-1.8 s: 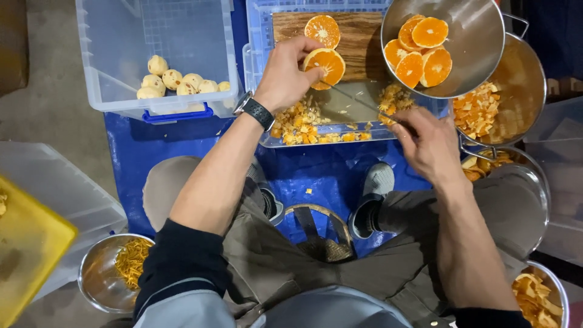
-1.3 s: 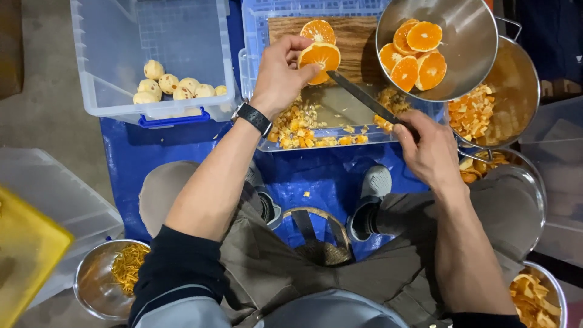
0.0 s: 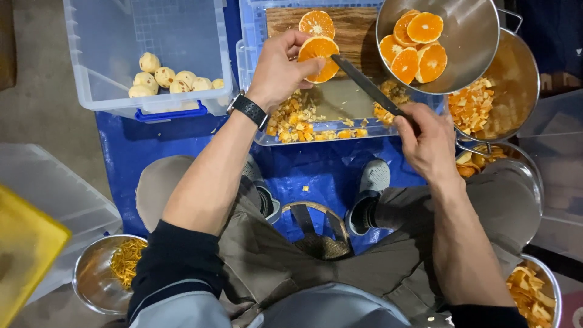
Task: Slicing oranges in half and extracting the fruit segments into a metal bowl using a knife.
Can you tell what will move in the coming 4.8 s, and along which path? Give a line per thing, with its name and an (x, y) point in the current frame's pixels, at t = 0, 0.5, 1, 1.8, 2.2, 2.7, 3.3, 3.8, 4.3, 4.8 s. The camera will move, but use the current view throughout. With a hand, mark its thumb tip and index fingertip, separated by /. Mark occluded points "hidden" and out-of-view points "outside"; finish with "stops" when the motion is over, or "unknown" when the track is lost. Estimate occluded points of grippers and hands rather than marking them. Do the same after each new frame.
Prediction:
wooden-handled knife: (379, 97) (376, 98) (377, 112) (386, 93) (379, 99) (377, 98) (377, 99) (376, 100) (379, 99) (375, 101)
peeled orange half: (318, 59) (320, 61) (316, 57) (313, 51) (319, 55) (317, 51) (323, 54) (324, 51) (317, 46) (323, 51)
left hand: (324, 61)/(317, 49) (320, 63)/(317, 48) (314, 59)/(311, 45) (318, 56)/(310, 37) (324, 59)/(314, 45) (322, 54)/(313, 42) (326, 57)/(317, 43) (325, 58)/(316, 41) stops
right hand: (397, 117)/(396, 113) (394, 118)/(394, 112) (388, 122)/(389, 115) (403, 115)/(402, 113) (398, 120)/(395, 121) (395, 121)/(391, 123) (394, 119)/(393, 117) (396, 120)/(395, 117) (398, 120)/(397, 115) (392, 122)/(389, 125)

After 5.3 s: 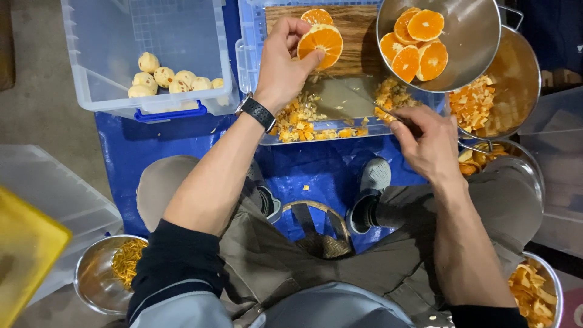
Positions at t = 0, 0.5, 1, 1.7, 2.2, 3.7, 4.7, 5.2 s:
wooden-handled knife: (381, 108) (375, 97) (373, 108) (379, 98) (374, 100) (376, 104) (378, 102) (399, 107)
peeled orange half: (320, 47) (320, 48) (322, 47) (323, 47) (323, 49) (322, 64) (312, 51) (343, 37)
left hand: (322, 52)/(310, 33) (323, 52)/(310, 36) (325, 54)/(312, 38) (325, 53)/(310, 37) (324, 54)/(312, 39) (324, 66)/(322, 43) (315, 50)/(311, 33) (347, 43)/(342, 18)
right hand: (394, 120)/(394, 113) (395, 119)/(397, 112) (387, 127)/(383, 149) (397, 123)/(396, 118) (392, 122)/(392, 117) (397, 123)/(396, 117) (397, 124)/(396, 118) (415, 130)/(411, 144)

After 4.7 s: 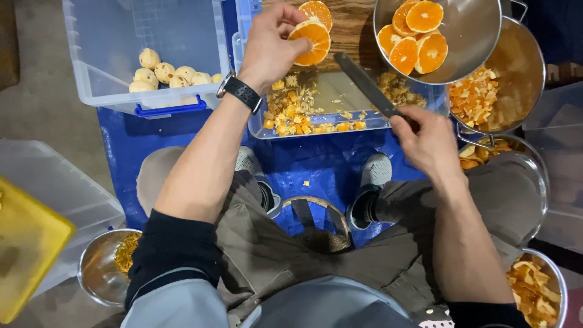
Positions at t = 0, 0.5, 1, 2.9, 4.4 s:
wooden-handled knife: (375, 95) (396, 99) (395, 103) (376, 123) (390, 107)
peeled orange half: (308, 43) (335, 27) (331, 25) (346, 28) (316, 71)
left hand: (310, 41)/(306, 24) (342, 33)/(337, 8) (331, 26)/(324, 16) (341, 45)/(346, 34) (312, 72)/(320, 43)
right hand: (394, 117)/(393, 111) (412, 122)/(408, 136) (410, 126)/(408, 116) (386, 137)/(385, 152) (407, 124)/(404, 112)

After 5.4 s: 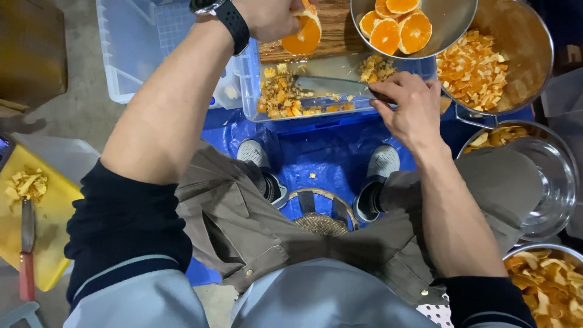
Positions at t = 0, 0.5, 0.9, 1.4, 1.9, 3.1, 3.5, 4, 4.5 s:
wooden-handled knife: (353, 87) (356, 74) (356, 75) (356, 77) (331, 84) (343, 70) (350, 64) stops
peeled orange half: (301, 33) (312, 14) outside (425, 19) stops
peeled orange half: (299, 7) (299, 7) (299, 7) (299, 7) (305, 5) (282, 40) (288, 35) stops
left hand: (301, 21)/(298, 19) (308, 2)/(305, 1) outside outside (309, 18)/outside (290, 41)/(281, 29) (296, 40)/(289, 26) (298, 41)/(292, 29) (298, 41)/(295, 27)
right hand: (372, 98)/(372, 84) (368, 91)/(370, 86) (371, 83)/(371, 80) (365, 88)/(368, 80) (351, 92)/(355, 86) (362, 82)/(362, 80) (372, 80)/(373, 79) stops

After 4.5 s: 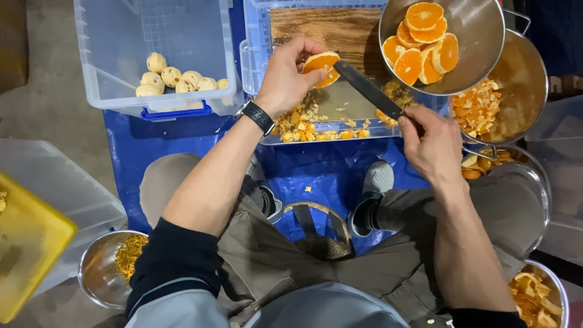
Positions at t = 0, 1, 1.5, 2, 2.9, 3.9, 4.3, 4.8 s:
wooden-handled knife: (380, 98) (379, 98) (379, 101) (380, 101) (372, 111) (381, 104) (377, 106) (376, 107)
left hand: (326, 70)/(324, 56) (323, 73)/(323, 56) (327, 79)/(326, 62) (316, 69)/(316, 49) (319, 67)/(315, 47) (330, 80)/(326, 59) (324, 81)/(323, 62) (321, 71)/(317, 51)
right hand: (404, 118)/(402, 117) (402, 116)/(400, 114) (400, 117)/(398, 114) (404, 119)/(402, 116) (393, 124)/(393, 120) (403, 121)/(403, 119) (399, 121)/(397, 119) (399, 124)/(398, 122)

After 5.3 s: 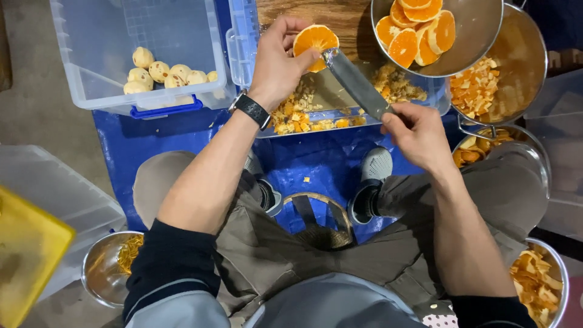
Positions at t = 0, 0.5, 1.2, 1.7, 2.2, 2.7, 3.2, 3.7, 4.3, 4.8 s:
wooden-handled knife: (369, 98) (363, 106) (374, 90) (374, 80) (370, 87) (371, 85) (368, 88) (370, 92) (377, 100) (372, 91)
peeled orange half: (315, 47) (317, 50) (293, 37) (293, 27) (303, 30) (314, 49) (310, 51) (314, 51) (322, 60) (315, 62)
left hand: (318, 51)/(310, 29) (319, 54)/(310, 36) (296, 40)/(293, 23) (292, 27)/(288, 12) (301, 31)/(297, 19) (311, 53)/(305, 29) (310, 52)/(313, 37) (315, 55)/(318, 39) (326, 58)/(322, 38) (314, 59)/(312, 41)
right hand: (384, 114)/(385, 129) (376, 122)/(378, 141) (393, 109)/(396, 103) (382, 99)/(385, 91) (385, 107)/(392, 95) (390, 109)/(394, 101) (387, 111)/(391, 103) (389, 115)/(395, 105) (390, 120)/(392, 116) (392, 109)/(394, 103)

